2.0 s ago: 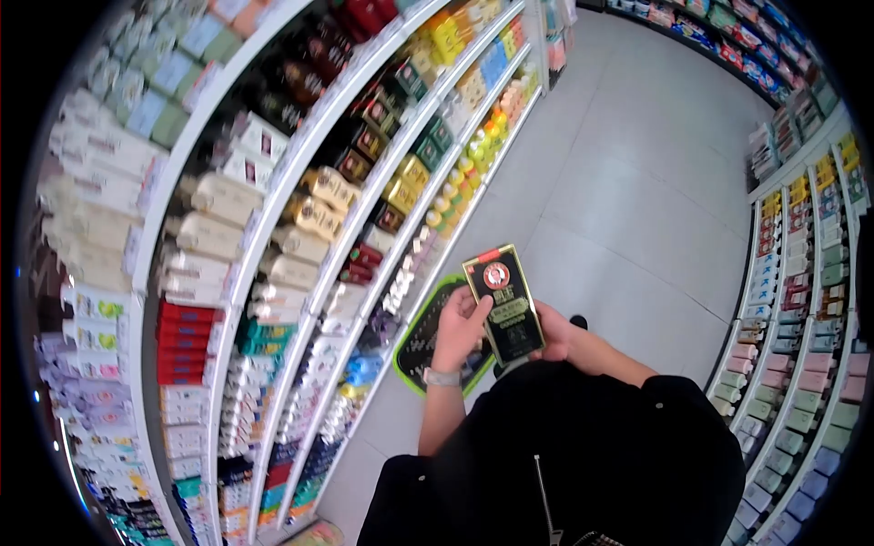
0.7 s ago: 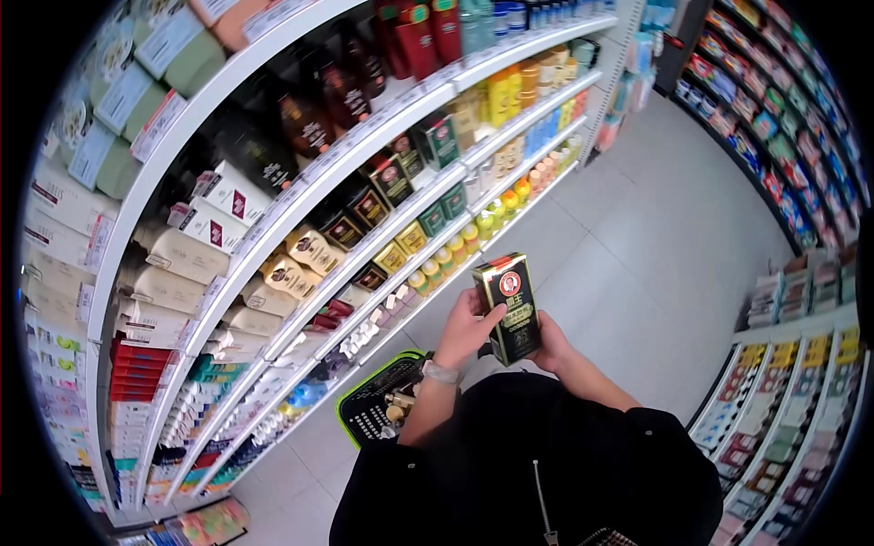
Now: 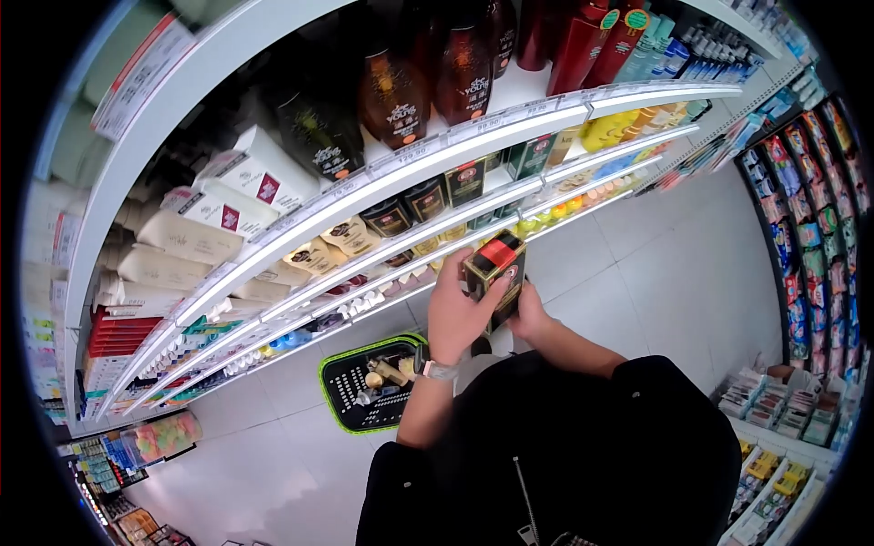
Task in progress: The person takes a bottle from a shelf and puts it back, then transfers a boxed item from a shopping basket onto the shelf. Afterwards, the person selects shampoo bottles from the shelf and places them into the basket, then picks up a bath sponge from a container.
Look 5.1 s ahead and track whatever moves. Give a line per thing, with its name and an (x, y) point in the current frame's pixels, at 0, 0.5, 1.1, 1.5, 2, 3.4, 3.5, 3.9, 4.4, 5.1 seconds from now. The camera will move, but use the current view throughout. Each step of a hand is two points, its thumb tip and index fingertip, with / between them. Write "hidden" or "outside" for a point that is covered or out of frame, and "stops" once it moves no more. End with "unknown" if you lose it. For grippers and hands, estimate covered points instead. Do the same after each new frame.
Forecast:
black and gold shampoo box: (494, 276) (535, 204) (526, 186) (524, 175) (512, 169) hidden hidden (501, 172) stops
left hand: (505, 282)/(475, 259) (547, 206)/(535, 176) (531, 199)/(522, 169) (525, 187)/(520, 158) (518, 177)/(508, 152) (490, 166)/(481, 162) (499, 177)/(488, 167) (486, 337)/(471, 324) (586, 444)/(584, 446) (521, 466)/(521, 460)
right hand: (512, 275)/(492, 271) (536, 194)/(509, 199) (529, 168)/(505, 166) (530, 168)/(510, 168) (526, 168)/(500, 181) (534, 208)/(516, 221) (532, 208)/(514, 220) (498, 252)/(485, 270) (476, 376)/(474, 397) (417, 432)/(425, 442)

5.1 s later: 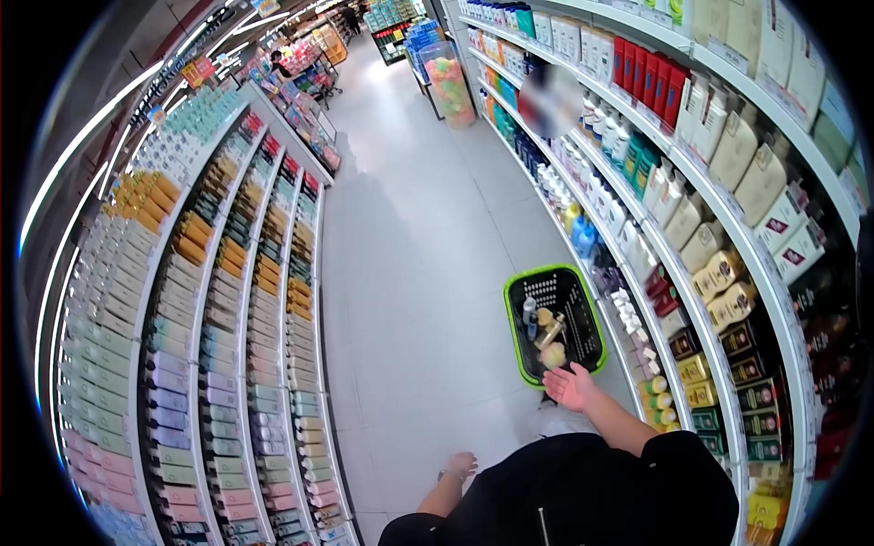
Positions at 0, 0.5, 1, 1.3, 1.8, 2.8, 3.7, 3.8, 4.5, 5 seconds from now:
left hand: (472, 456)/(477, 457) (476, 391)/(477, 395) (495, 336)/(493, 338) (515, 306)/(514, 311) (525, 307)/(523, 306) (530, 307)/(530, 298) (474, 297)/(473, 300) (460, 299)/(457, 301) (390, 311)/(392, 307) (369, 279)/(371, 284)
right hand: (572, 363)/(554, 369) (609, 354)/(601, 358) (629, 412)/(624, 418) (590, 391)/(592, 398) (564, 349)/(563, 352) (538, 357)/(535, 360) (529, 339)/(527, 343) (530, 352)/(528, 355) (466, 398)/(465, 398) (448, 362)/(449, 366)

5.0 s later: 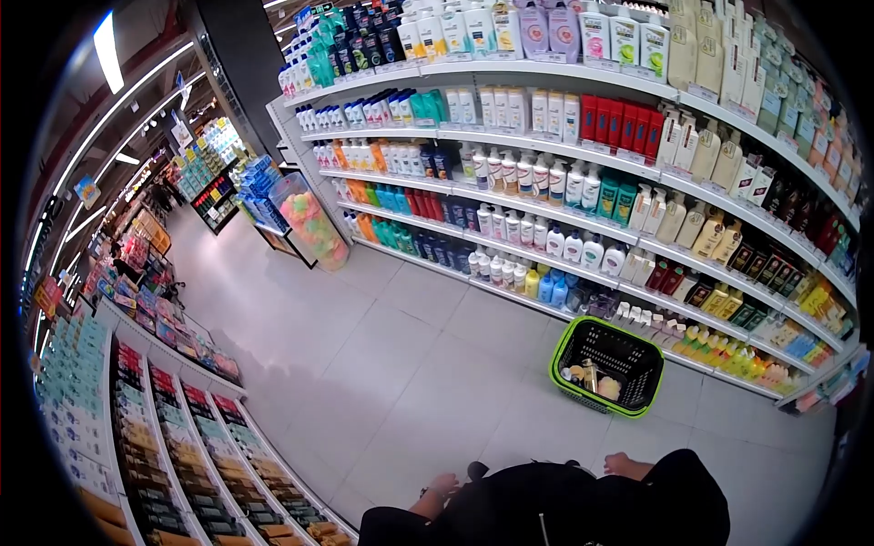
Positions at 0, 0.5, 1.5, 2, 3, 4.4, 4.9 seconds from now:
left hand: (457, 477)/(459, 480) (417, 500)/(424, 503) (377, 393)/(389, 406) (372, 415)/(374, 423) (336, 344)/(337, 347) (297, 299)/(299, 303) (281, 258)/(283, 262)
right hand: (601, 462)/(602, 465) (481, 398)/(484, 400) (487, 341)/(487, 348) (504, 337)/(510, 352) (437, 287)/(441, 289) (374, 244)/(373, 248) (328, 207)/(327, 210)

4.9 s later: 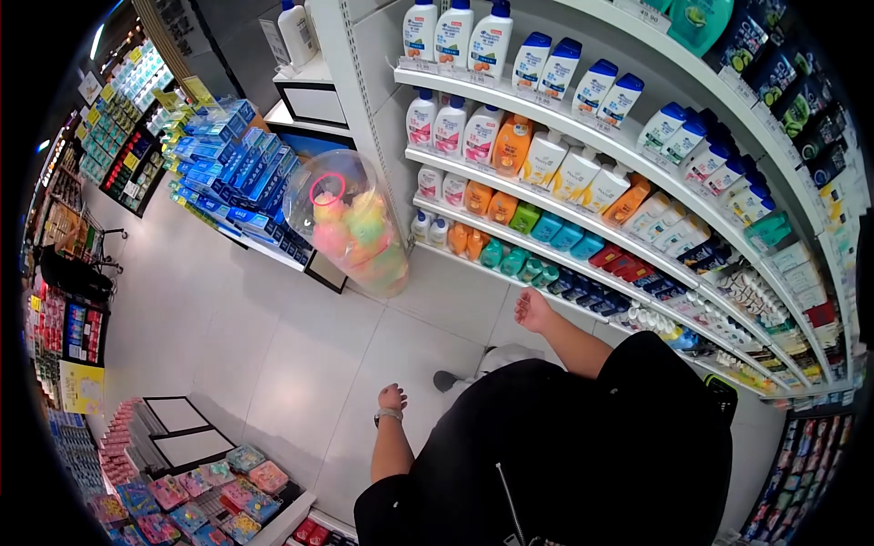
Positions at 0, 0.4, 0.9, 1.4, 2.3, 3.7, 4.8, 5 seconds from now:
left hand: (397, 385)/(397, 386) (420, 410)/(422, 412) (395, 381)/(397, 384) (379, 345)/(382, 350) (357, 315)/(360, 322) (371, 260)/(370, 263) (488, 124)/(481, 98) (495, 119)/(489, 111)
right hand: (523, 291)/(522, 298) (519, 211)/(506, 212) (532, 120)/(517, 112) (525, 109)/(524, 107) (538, 99)/(528, 89) (514, 118)/(526, 113) (503, 138)/(516, 131) (502, 148)/(515, 141)

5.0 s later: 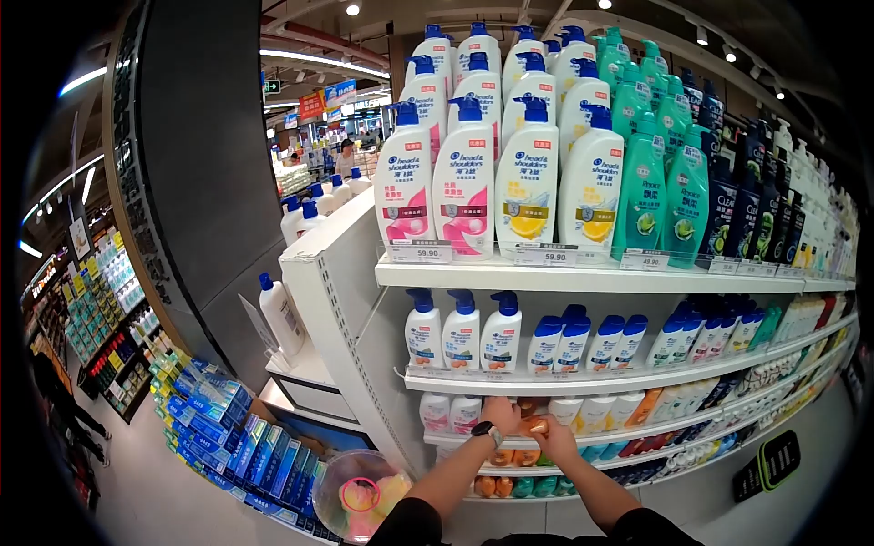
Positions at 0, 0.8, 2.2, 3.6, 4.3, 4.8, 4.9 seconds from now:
white and pink Head & Shoulders pump bottle: (497, 414) (499, 415) (471, 482) (418, 521) (402, 523) (400, 533) (402, 537)
orange Rejoice pump bottle: (533, 426) (532, 429) (546, 447) (504, 503) (489, 495) (482, 483) (481, 482)
left hand: (517, 404)/(507, 395) (512, 395)/(508, 386) (460, 456)/(463, 446) (396, 533)/(417, 522) (369, 531)/(403, 505) (356, 535)/(395, 509) (357, 533)/(400, 507)
right hand: (534, 433)/(542, 421) (539, 442)/(545, 428) (561, 421)/(569, 420) (522, 489)/(496, 488) (509, 472)/(468, 481) (497, 461)/(460, 473) (498, 460)/(460, 471)

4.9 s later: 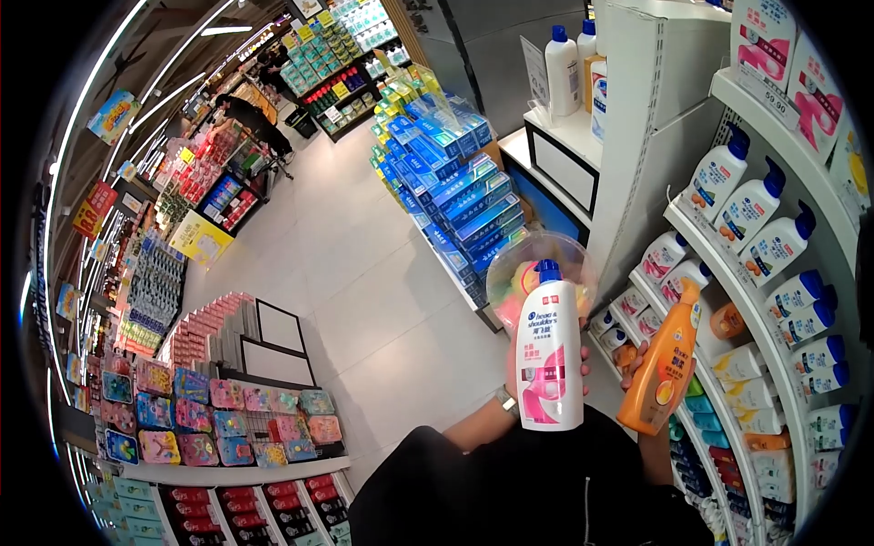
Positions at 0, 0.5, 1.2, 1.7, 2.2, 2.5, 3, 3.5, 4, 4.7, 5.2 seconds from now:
white and pink Head & Shoulders pump bottle: (549, 351) (557, 340) (554, 379) (603, 444) outside outside outside hidden hidden hidden hidden
orange Rejoice pump bottle: (661, 363) (654, 363) (617, 407) (648, 485) outside outside hidden hidden hidden hidden hidden
left hand: (523, 321)/(584, 326) (530, 315)/(588, 314) (535, 351)/(587, 364) (609, 427)/(641, 443) (671, 538)/outside outside unknown
right hand: (689, 357)/(658, 336) (687, 356)/(643, 336) (651, 403)/(612, 378) (676, 490)/(649, 462) outside outside unknown

